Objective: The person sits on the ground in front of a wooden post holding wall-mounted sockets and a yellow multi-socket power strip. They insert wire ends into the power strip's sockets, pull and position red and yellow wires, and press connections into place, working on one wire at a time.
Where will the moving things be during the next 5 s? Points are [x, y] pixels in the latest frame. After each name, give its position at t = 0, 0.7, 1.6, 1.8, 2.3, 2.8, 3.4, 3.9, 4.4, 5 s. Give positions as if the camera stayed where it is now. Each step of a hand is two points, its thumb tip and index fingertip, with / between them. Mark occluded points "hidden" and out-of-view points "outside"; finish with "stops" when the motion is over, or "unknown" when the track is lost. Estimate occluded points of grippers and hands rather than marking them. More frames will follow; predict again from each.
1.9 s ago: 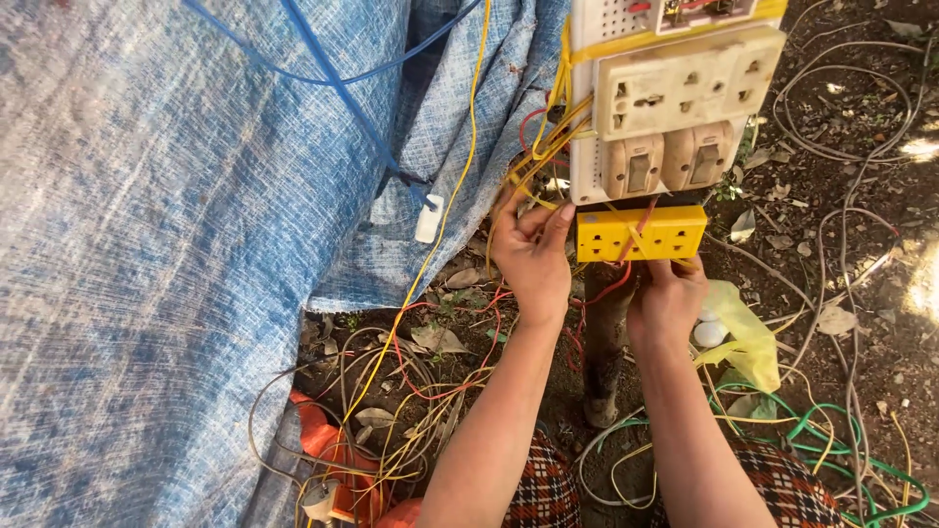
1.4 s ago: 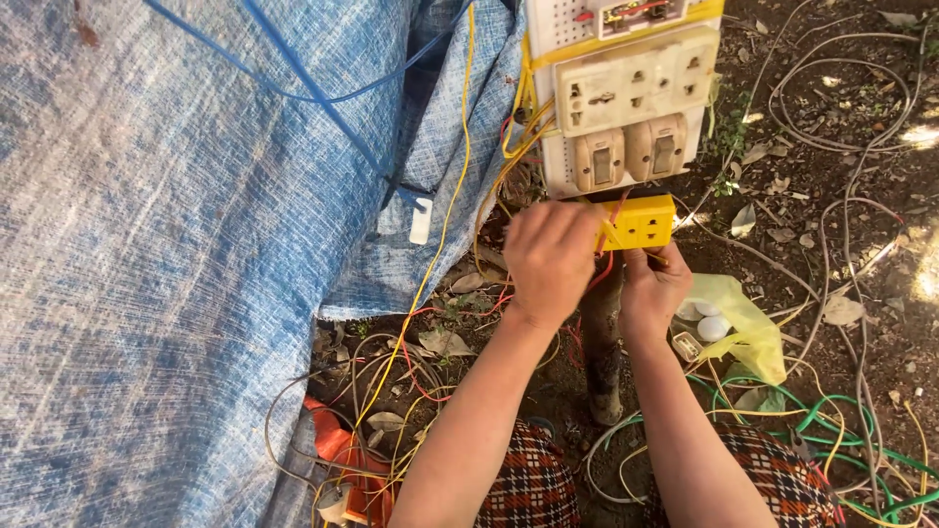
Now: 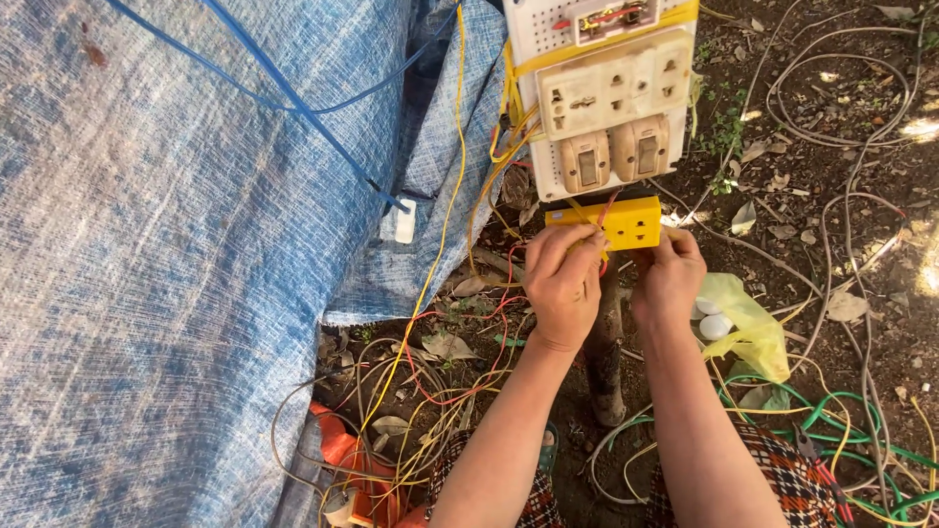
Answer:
flat yellow tie wire: [603, 239] [573, 221] [589, 233] [583, 226] [601, 227] [617, 216] [613, 216] [602, 208] [599, 214] [592, 211]
left hand: [597, 243]/[600, 236] [587, 247]/[584, 241] [545, 210]/[544, 184] [539, 213]/[535, 199] [566, 233]/[577, 206] [585, 225]/[582, 215] [578, 221]/[579, 207] [584, 225]/[587, 213] [588, 215]/[582, 202] [575, 208]/[569, 199]
right hand: [660, 226]/[657, 228] [598, 247]/[596, 223] [580, 230]/[585, 222] [582, 231]/[588, 223] [600, 223]/[605, 223] [615, 215]/[639, 216] [609, 219]/[620, 214] stops

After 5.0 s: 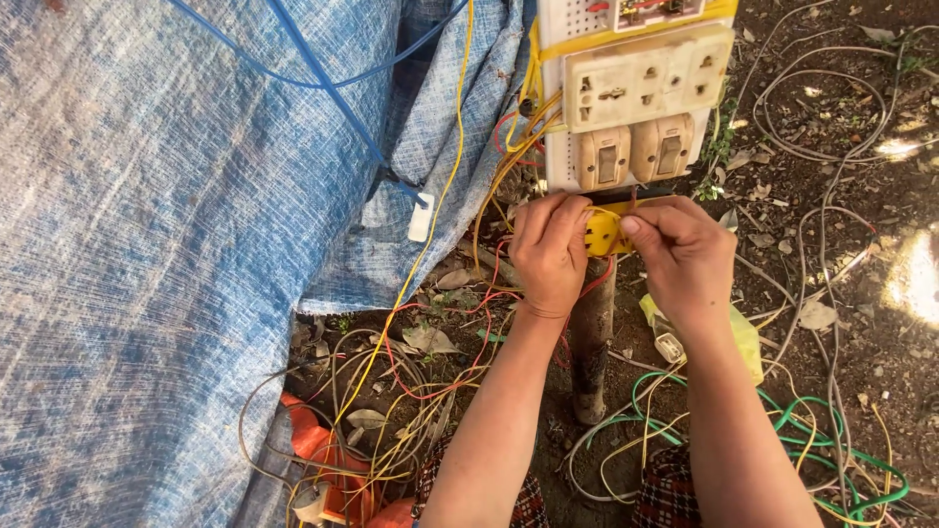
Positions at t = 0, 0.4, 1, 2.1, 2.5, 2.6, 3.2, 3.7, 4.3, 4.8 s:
flat yellow tie wire: [606, 211] [607, 212] [597, 218] [613, 224] [599, 215] [598, 211] [575, 208] [577, 207] [615, 213] [626, 208]
left hand: [588, 207]/[583, 197] [587, 208]/[581, 197] [582, 210]/[582, 191] [587, 219]/[585, 205] [593, 216]/[589, 207] [595, 216]/[589, 207] [575, 211]/[578, 207] [572, 213]/[576, 204] [581, 220]/[581, 195] [605, 218]/[602, 205]
right hand: [624, 219]/[629, 217] [635, 215]/[629, 218] [609, 227]/[611, 215] [635, 235]/[638, 220] [620, 217]/[621, 209] [617, 218]/[625, 211] [597, 228]/[600, 215] [590, 223]/[599, 214] [607, 212]/[612, 206] [620, 208]/[625, 205]

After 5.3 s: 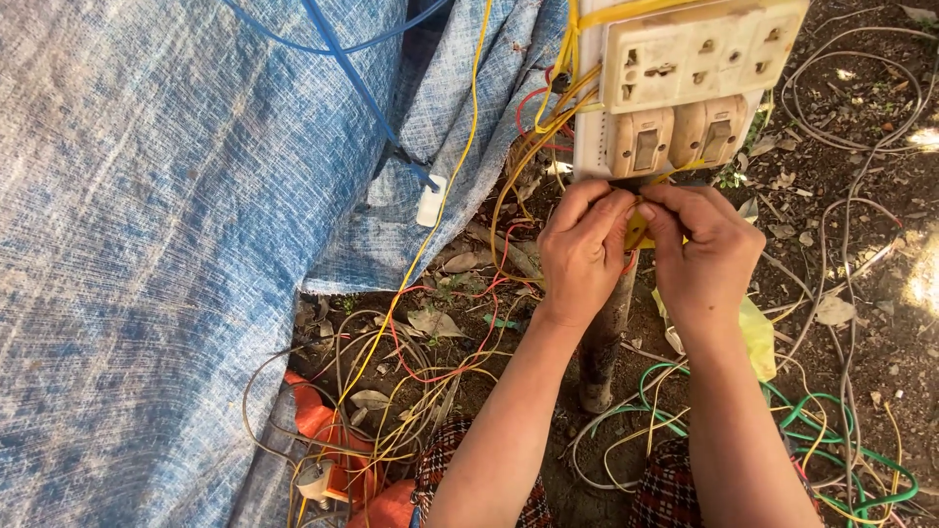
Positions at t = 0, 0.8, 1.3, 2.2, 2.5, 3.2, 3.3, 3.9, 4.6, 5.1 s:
flat yellow tie wire: [646, 189] [633, 217] [637, 218] [643, 223] [640, 233] [633, 221] [623, 215] [600, 196] [621, 204] [628, 212]
left hand: [624, 209]/[626, 191] [608, 211]/[618, 191] [629, 225]/[624, 204] [621, 209]/[614, 204] [615, 203]/[604, 202] [593, 196]/[588, 209] [587, 192]/[575, 217] [533, 168]/[550, 185] [564, 132]/[570, 140] [569, 123]/[579, 141]
right hand: [647, 204]/[652, 197] [642, 229]/[655, 220] [668, 215]/[666, 199] [678, 244]/[674, 234] [656, 269]/[658, 260] [675, 253]/[675, 250] [675, 250]/[675, 246] [692, 246]/[677, 240] [684, 238]/[682, 242] [684, 249]/[673, 253]

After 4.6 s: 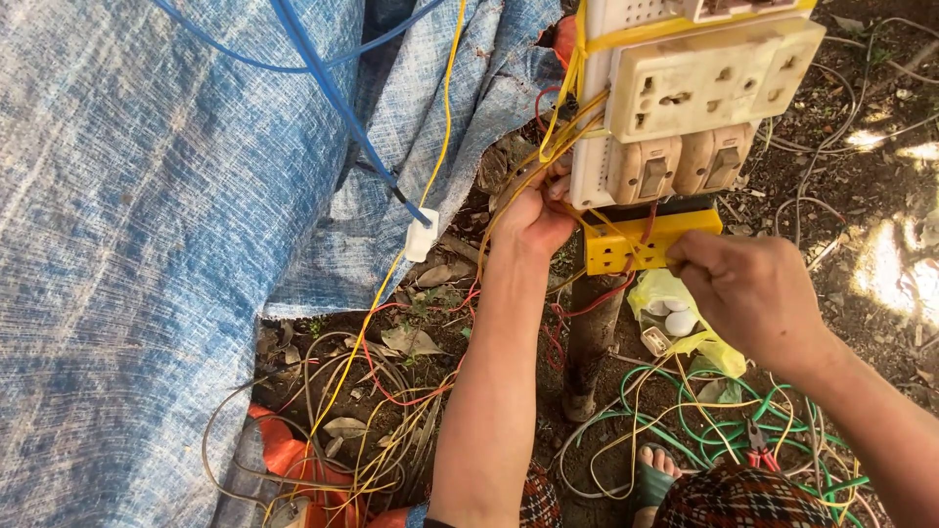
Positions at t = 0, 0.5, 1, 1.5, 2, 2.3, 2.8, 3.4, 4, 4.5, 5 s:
yellow power strip: [653, 241] [653, 241] [653, 241] [653, 241] [651, 236] [655, 238] [657, 231] [649, 242] [649, 247] [634, 250] [652, 247]
flat yellow tie wire: [610, 226] [619, 235] [624, 240] [611, 227] [626, 261] [637, 246] [616, 228] [579, 212] [577, 290] [569, 269] [618, 308]
left hand: [546, 149]/[553, 158] [552, 141]/[564, 160] [551, 152]/[567, 170] [563, 180]/[576, 182] [623, 233]/[594, 242] [628, 234]/[620, 220] [622, 224]/[620, 222] [563, 180]/[560, 195] [553, 194]/[549, 205] [573, 262]/[573, 245] [587, 236]/[609, 219]
right hand: [680, 262]/[679, 266] [680, 273]/[670, 278] [690, 288]/[676, 303] [683, 252]/[680, 247] [680, 250]/[676, 245] [668, 255]/[655, 255] [628, 246]/[628, 214] [603, 235]/[603, 222] [609, 245]/[599, 231] [622, 253]/[617, 233] [620, 251]/[617, 248]

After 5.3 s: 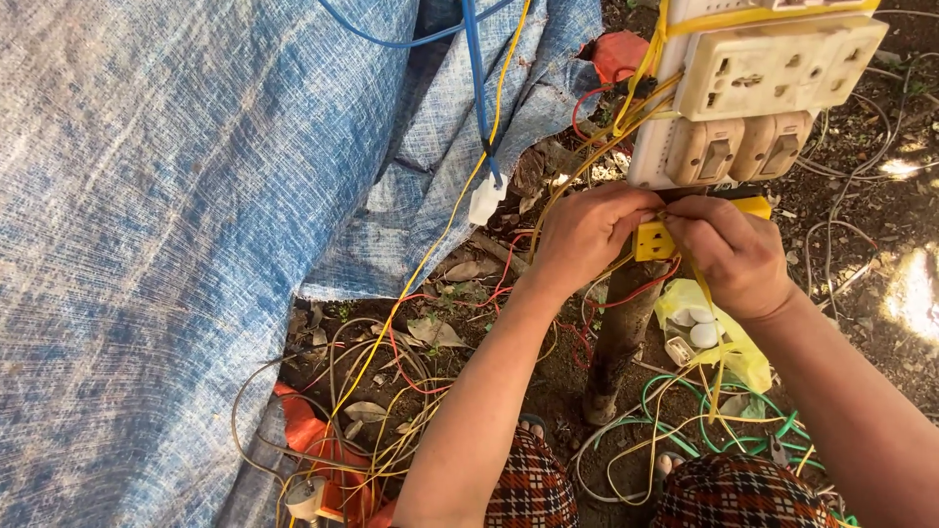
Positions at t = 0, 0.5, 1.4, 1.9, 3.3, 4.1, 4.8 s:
flat yellow tie wire: [701, 286] [751, 275] [747, 162] [713, 187] [779, 179] [789, 235] [680, 278]
left hand: [643, 212]/[655, 199] [641, 210]/[644, 200] [627, 220]/[609, 195] [645, 209]/[644, 200] [667, 223]/[663, 212] [626, 214]/[617, 199] [647, 220]/[629, 189]
right hand: [675, 226]/[673, 220] [702, 230]/[708, 236] [760, 165]/[762, 162] [790, 208]/[779, 217] [763, 196]/[772, 183] [763, 229]/[758, 197] [735, 226]/[747, 189]

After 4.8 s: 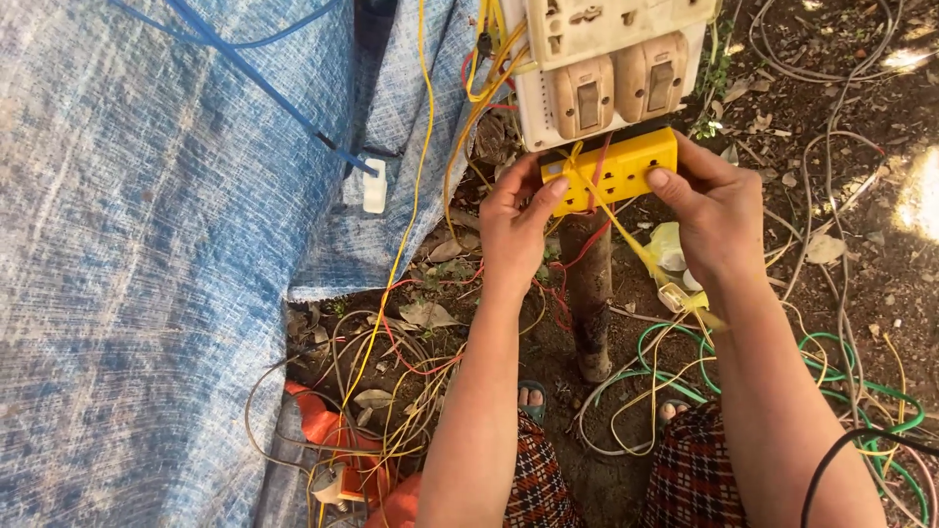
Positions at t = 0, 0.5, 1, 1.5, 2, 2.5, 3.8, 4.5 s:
yellow power strip: [609, 172] [610, 169] [613, 173] [606, 176] [606, 176] [609, 182] [590, 175] [602, 168]
flat yellow tie wire: [624, 235] [624, 235] [624, 235] [597, 204] [568, 155] [558, 220] [577, 194] [595, 185]
left hand: [562, 184]/[544, 153] [563, 174]/[550, 146] [556, 183]/[538, 147] [575, 218]/[563, 217] [528, 155]/[529, 144] [540, 177]/[541, 165] [572, 204]/[553, 163] [580, 207]/[534, 137]
right hand: [645, 176]/[658, 133] [649, 174]/[656, 135] [663, 189]/[695, 162] [573, 253]/[578, 243] [645, 200]/[695, 153] [638, 183]/[653, 150] [623, 176]/[639, 148] [632, 167]/[648, 132]

